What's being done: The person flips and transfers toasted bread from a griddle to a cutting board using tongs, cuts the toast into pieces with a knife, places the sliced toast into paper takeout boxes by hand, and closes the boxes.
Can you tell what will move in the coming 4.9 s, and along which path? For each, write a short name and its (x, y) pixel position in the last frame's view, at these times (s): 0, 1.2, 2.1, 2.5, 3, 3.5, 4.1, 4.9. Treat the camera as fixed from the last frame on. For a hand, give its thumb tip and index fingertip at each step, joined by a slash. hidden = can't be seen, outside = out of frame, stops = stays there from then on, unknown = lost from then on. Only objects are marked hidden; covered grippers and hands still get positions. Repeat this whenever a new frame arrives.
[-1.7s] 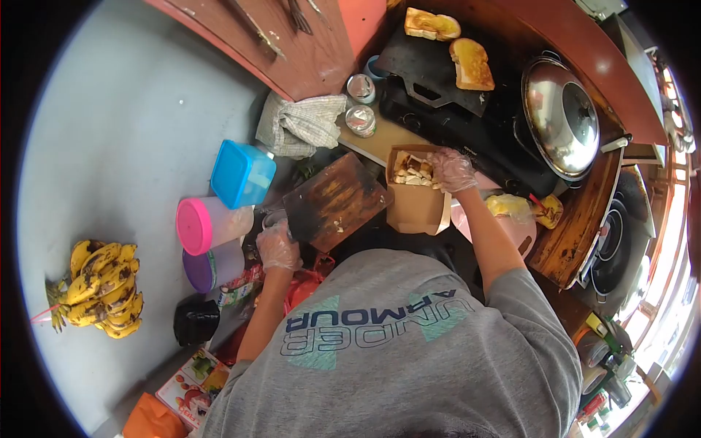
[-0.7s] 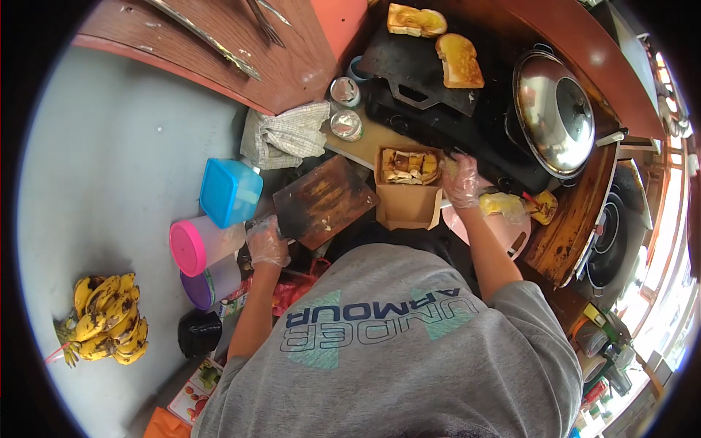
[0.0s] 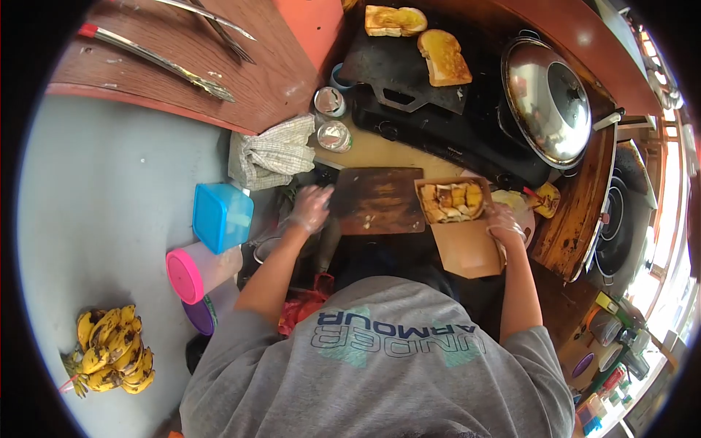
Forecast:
brown paper takeout box: (460, 222) (475, 239) (477, 271) (479, 264) (490, 281) (492, 283) (468, 270) (466, 272)
dark wooden cutting board: (378, 200) (405, 181) stops
red-handled metal tongs: (153, 57) (99, 29) (376, 53) (341, 158) (361, 230) (430, 119) (364, 101) (394, 64)
toasted bread sandwich: (394, 21) (394, 21) (398, 17) (372, 99) (396, 181) (399, 187) stops
toasted bread sandwich: (444, 58) (444, 58) (444, 58) (444, 58) (444, 58) (444, 58) (444, 58) (436, 45)
right hand: (488, 220)/(487, 215) (501, 244)/(503, 236) (500, 273)/(502, 273) (506, 259)/(507, 259) (514, 273)/(513, 268) (517, 282)/(514, 283) (493, 272)/(494, 271) (490, 276)/(490, 277)

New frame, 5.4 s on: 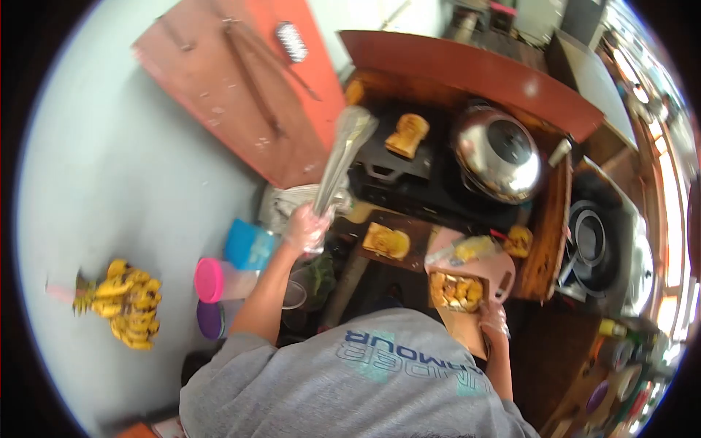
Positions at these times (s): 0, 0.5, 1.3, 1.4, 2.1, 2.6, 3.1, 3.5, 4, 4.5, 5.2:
brown paper takeout box: (460, 307) (467, 306) (473, 322) (479, 323) (470, 305) (476, 305) (477, 303) (484, 322) (500, 316) (495, 312) (492, 311)
red-handled metal tongs: (337, 170) (288, 94) (239, 96) stops
green and white milk can: (338, 200) (338, 200) (338, 200) (338, 200) (338, 200) (336, 202) (448, 213) (504, 300) (504, 285) (492, 278) (500, 278)
left hand: (328, 216)/(328, 210) (233, 49)/(247, 40) (323, 142)/(354, 125) (427, 217)/(447, 207) (371, 218)/(360, 209) (350, 202)/(330, 188) (453, 207)/(467, 181) (505, 317)/(529, 283) (507, 301)/(530, 281) (498, 287)/(513, 276) (510, 282)/(520, 275)
right hand: (480, 309)/(482, 305) (488, 310)/(490, 307) (497, 328)/(496, 328) (501, 332)/(501, 333) (492, 308)/(490, 311) (502, 302)/(502, 303) (499, 309)/(499, 309) (486, 319)/(495, 306) (499, 319)/(498, 319) (490, 334)/(499, 331) (491, 330)/(496, 328)

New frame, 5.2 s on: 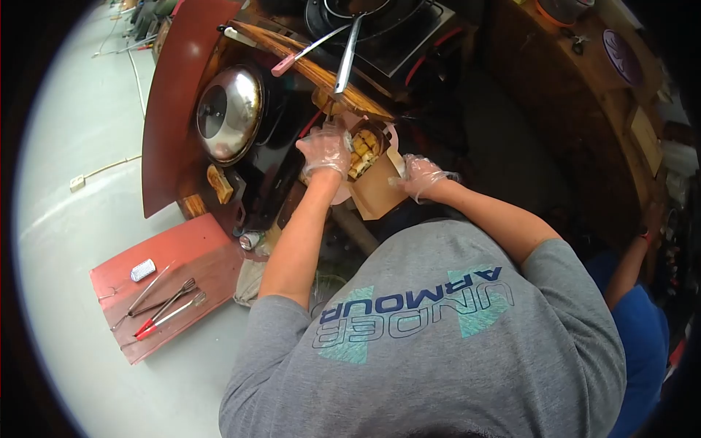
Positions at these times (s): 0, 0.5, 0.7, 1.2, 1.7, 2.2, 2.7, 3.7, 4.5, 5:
green and white milk can: (341, 146) (343, 151) (344, 153) (340, 167) (331, 168) (318, 161) (326, 152) (344, 165) (329, 163) (291, 196)
left hand: (338, 142)/(337, 125) (343, 150)/(342, 136) (343, 152)/(343, 136) (338, 166)/(339, 149) (326, 174)/(326, 153) (315, 166)/(315, 148) (325, 153)/(324, 129) (342, 167)/(342, 146) (331, 172)/(325, 147) (291, 206)/(272, 184)
right hand: (392, 180)/(407, 163) (391, 176)/(407, 169) (390, 176)/(407, 170) (389, 175)/(405, 170) (388, 177)/(405, 171) (390, 173)/(408, 168) (390, 172)/(408, 168) (393, 173)/(409, 170) (412, 157)/(419, 160) (427, 158)/(426, 144)

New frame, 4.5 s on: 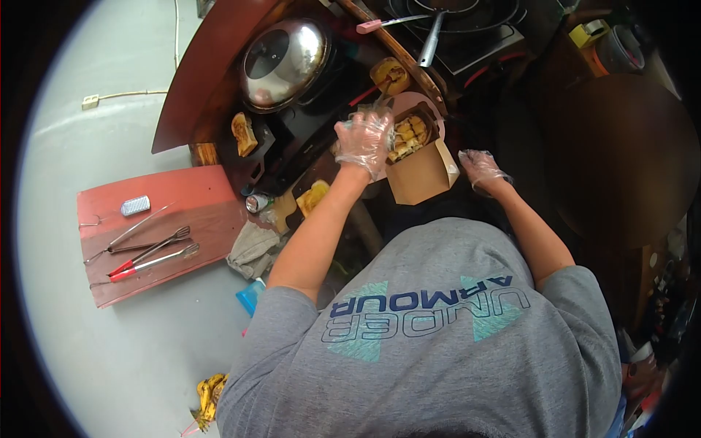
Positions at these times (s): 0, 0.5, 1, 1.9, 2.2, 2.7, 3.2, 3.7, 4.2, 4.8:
brown paper takeout box: (417, 155) (417, 155) (392, 159) (402, 140) (402, 139) (406, 142) (413, 144) (407, 146) (439, 179) (624, 115)
green and white milk can: (381, 136) (334, 158) (225, 169) stops
left hand: (382, 145)/(385, 117) (333, 167)/(315, 141) (228, 164)/(212, 175) (377, 140)/(369, 136) (373, 129)/(366, 125) (373, 130)/(365, 131) (376, 148)/(384, 128) (384, 128)/(380, 126) (411, 162)/(406, 149) (604, 75)/(602, 61)
right hand: (461, 153)/(463, 160) (470, 160)/(471, 146) (449, 181)/(425, 162) (420, 139)/(427, 122) (420, 136)/(428, 117) (423, 137)/(437, 117) (419, 124)/(419, 123) (425, 116)/(435, 122) (466, 149)/(461, 149) (652, 135)/(643, 127)

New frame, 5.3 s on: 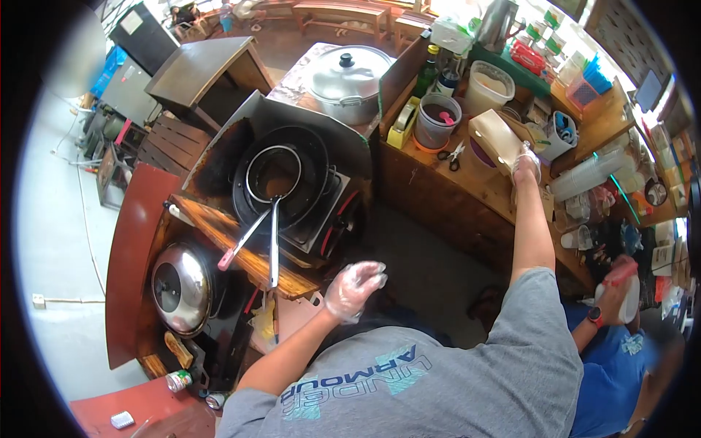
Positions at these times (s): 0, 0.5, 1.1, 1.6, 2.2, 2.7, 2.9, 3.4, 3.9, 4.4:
white-handled knife: (271, 345) (271, 345) (271, 345) (271, 345) (271, 345) (271, 345) (271, 345) (264, 336) (266, 334) (264, 381)
left hand: (379, 280)/(378, 267) (282, 357)/(273, 346) outside (224, 383)/(230, 388) outside outside outside (264, 349)/(264, 346) (267, 353)/(266, 346) (277, 404)/(267, 398)
right hand: (526, 139)/(518, 145) (458, 188)/(452, 190) (300, 355)/(311, 353) (297, 375)/(307, 366) (306, 359)/(315, 350) (312, 361)/(322, 350) (317, 360)/(326, 350) (285, 354)/(286, 346) (287, 343)/(279, 330) (296, 370)/(299, 359)

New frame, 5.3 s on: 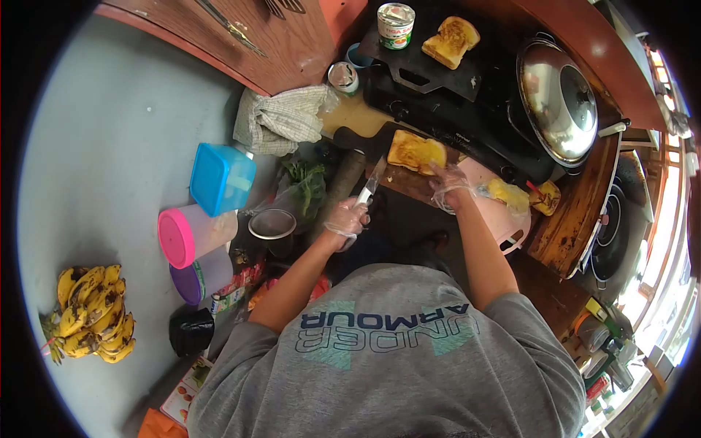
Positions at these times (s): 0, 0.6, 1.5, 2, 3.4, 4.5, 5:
toasted bread sandwich: (416, 152) (426, 155) (414, 158) (400, 166) (409, 159) (413, 157) (420, 158)
white-handled knife: (371, 182) (373, 178) (371, 179) (369, 186) (394, 172) (400, 161) (412, 166)
left hand: (367, 205)/(369, 209) (367, 201)/(370, 199) (367, 203)/(366, 205) (368, 211)/(370, 208) (386, 202)/(385, 172) (388, 194)/(391, 171) (404, 197)/(404, 173)
right hand: (430, 164)/(434, 166) (437, 167)/(438, 169) (397, 177)/(408, 168) (402, 163)/(410, 156) (415, 176)/(427, 147) (416, 175)/(428, 147) (430, 182)/(441, 155)

